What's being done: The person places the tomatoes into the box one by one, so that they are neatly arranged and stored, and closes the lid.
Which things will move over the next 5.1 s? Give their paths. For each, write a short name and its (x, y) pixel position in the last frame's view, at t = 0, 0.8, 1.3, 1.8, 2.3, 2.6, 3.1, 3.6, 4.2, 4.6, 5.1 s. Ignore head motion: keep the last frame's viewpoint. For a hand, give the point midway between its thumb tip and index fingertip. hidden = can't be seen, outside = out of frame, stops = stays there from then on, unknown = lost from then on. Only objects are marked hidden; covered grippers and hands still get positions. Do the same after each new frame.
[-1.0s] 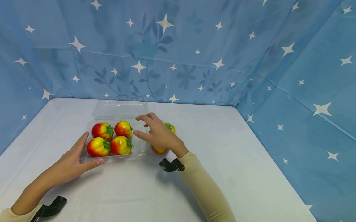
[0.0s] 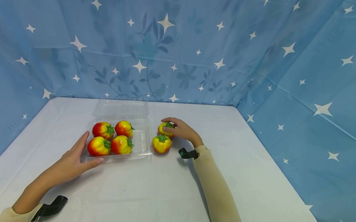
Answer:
red-yellow tomato: (166, 130) (168, 129) (170, 121) (162, 117) (144, 119) (141, 123) (139, 129) stops
right hand: (164, 125) (167, 127) (168, 118) (161, 113) (143, 117) (139, 122) (138, 128) (140, 128) (140, 126) (144, 121) (155, 127)

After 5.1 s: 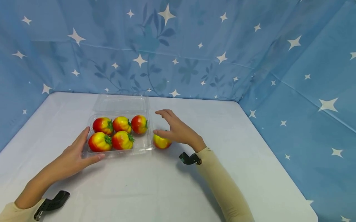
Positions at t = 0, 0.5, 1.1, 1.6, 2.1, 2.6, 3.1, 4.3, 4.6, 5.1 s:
red-yellow tomato: (162, 140) (162, 139) (164, 136) (164, 129) (154, 125) (143, 132) (141, 136) (141, 139) stops
right hand: (156, 123) (159, 137) (162, 137) (163, 129) (156, 125) (144, 130) (141, 135) (141, 138) (141, 138) (160, 115)

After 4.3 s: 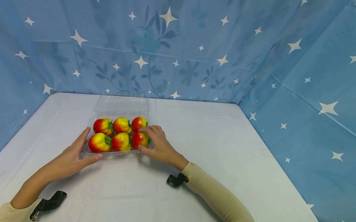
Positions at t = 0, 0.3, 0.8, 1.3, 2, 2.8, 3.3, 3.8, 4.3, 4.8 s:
right hand: (141, 140) (141, 139) (161, 117) (154, 113) (154, 113) (155, 118) (153, 120) (153, 121) (154, 134) (154, 139)

